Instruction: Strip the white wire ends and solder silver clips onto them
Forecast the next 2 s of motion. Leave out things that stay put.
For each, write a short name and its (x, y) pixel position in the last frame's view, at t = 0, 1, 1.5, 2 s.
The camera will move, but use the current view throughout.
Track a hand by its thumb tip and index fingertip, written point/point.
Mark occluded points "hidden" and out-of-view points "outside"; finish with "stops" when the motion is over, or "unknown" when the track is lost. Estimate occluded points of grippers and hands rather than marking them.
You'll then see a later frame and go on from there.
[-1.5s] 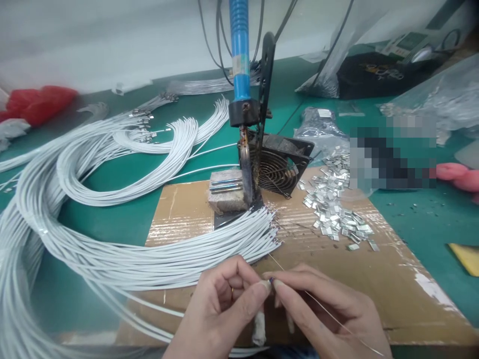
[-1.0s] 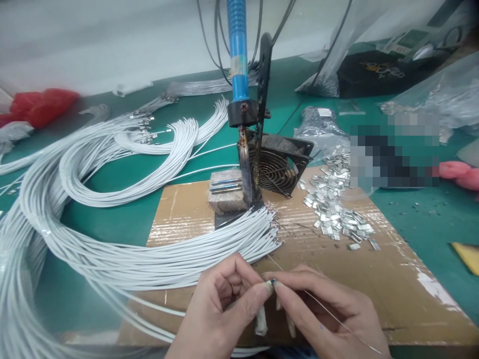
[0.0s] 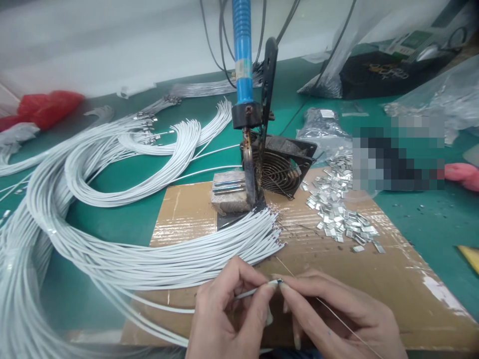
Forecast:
white wire: (245, 293) (244, 299) stops
thin solder wire: (335, 316) (342, 314) (345, 312) hidden

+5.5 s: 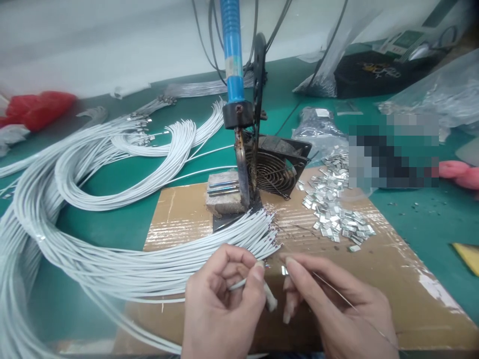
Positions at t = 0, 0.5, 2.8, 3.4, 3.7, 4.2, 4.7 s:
white wire: (237, 285) (240, 285) (220, 232) stops
thin solder wire: hidden (335, 289) (301, 246) stops
silver clip: hidden (273, 264) (248, 212) stops
left hand: (271, 263)/(260, 273) (271, 268)/(263, 279) (244, 217)/(239, 224) (243, 210)/(239, 219) stops

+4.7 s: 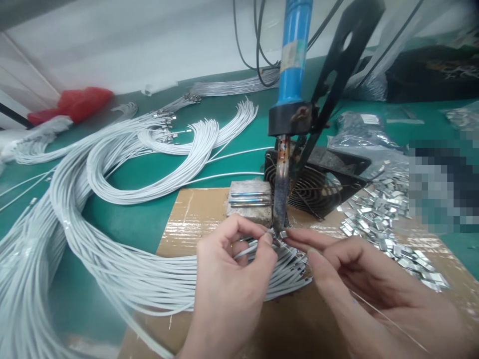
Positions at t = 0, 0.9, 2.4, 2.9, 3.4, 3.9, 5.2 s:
white wire: (244, 253) (244, 254) (245, 255) (245, 256) (245, 256) (246, 264) (252, 280)
silver clip: (283, 234) (283, 235) (284, 236) (284, 236) (284, 236) (285, 254) (291, 271)
left hand: (276, 236)/(269, 244) (277, 236)/(268, 246) (277, 239)/(270, 246) (277, 239)/(271, 243) (278, 236)/(272, 243) (276, 248)/(268, 255) (286, 268)/(274, 279)
right hand: (304, 249)/(318, 281) (307, 248)/(319, 280) (303, 249)/(314, 279) (306, 249)/(317, 281) (306, 249)/(316, 281) (320, 243)/(315, 246) (293, 251)/(299, 287)

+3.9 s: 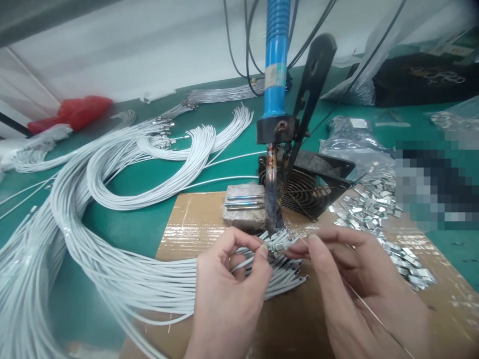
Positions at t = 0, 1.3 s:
white wire: (241, 265) (247, 280)
silver clip: (278, 254) (283, 270)
left hand: (269, 249)/(263, 256) (279, 267)/(268, 278)
right hand: (309, 243)/(306, 246) (284, 251)/(292, 286)

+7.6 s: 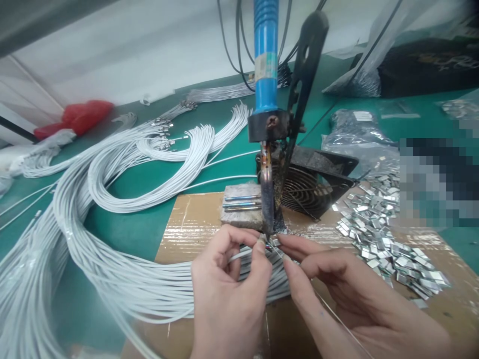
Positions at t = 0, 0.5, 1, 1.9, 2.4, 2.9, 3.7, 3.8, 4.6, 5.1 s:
white wire: (239, 255) (239, 255) (238, 256) (247, 290) hidden hidden hidden hidden hidden hidden
thin solder wire: (335, 316) (335, 315) (335, 313) hidden hidden hidden (363, 325) (357, 323) hidden hidden
silver clip: (275, 241) (274, 241) (274, 241) (289, 280) hidden hidden hidden hidden hidden hidden
yellow sponge: hidden hidden hidden hidden hidden (371, 271) (270, 258) (271, 256) (406, 311) hidden
left hand: (263, 243)/(263, 250) (264, 245)/(265, 252) (259, 244)/(264, 253) (275, 281)/(273, 294) unknown

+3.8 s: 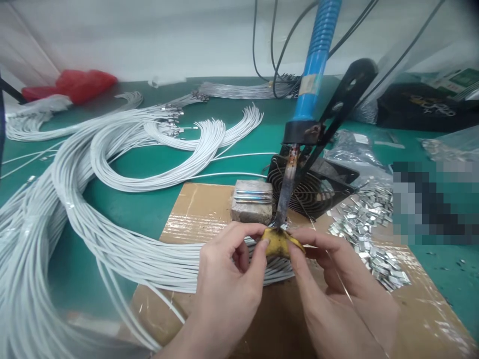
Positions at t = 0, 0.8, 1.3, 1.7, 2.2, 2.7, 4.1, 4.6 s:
thin solder wire: (347, 294) hidden hidden hidden hidden outside hidden outside
yellow sponge: (278, 242) (385, 284) outside stops
white wire: hidden (256, 284) (254, 285) (262, 297) (277, 319) (277, 317) (260, 323) (260, 318)
left hand: (262, 240)/(270, 236) (215, 289)/(227, 279) (202, 282)/(208, 286) unknown

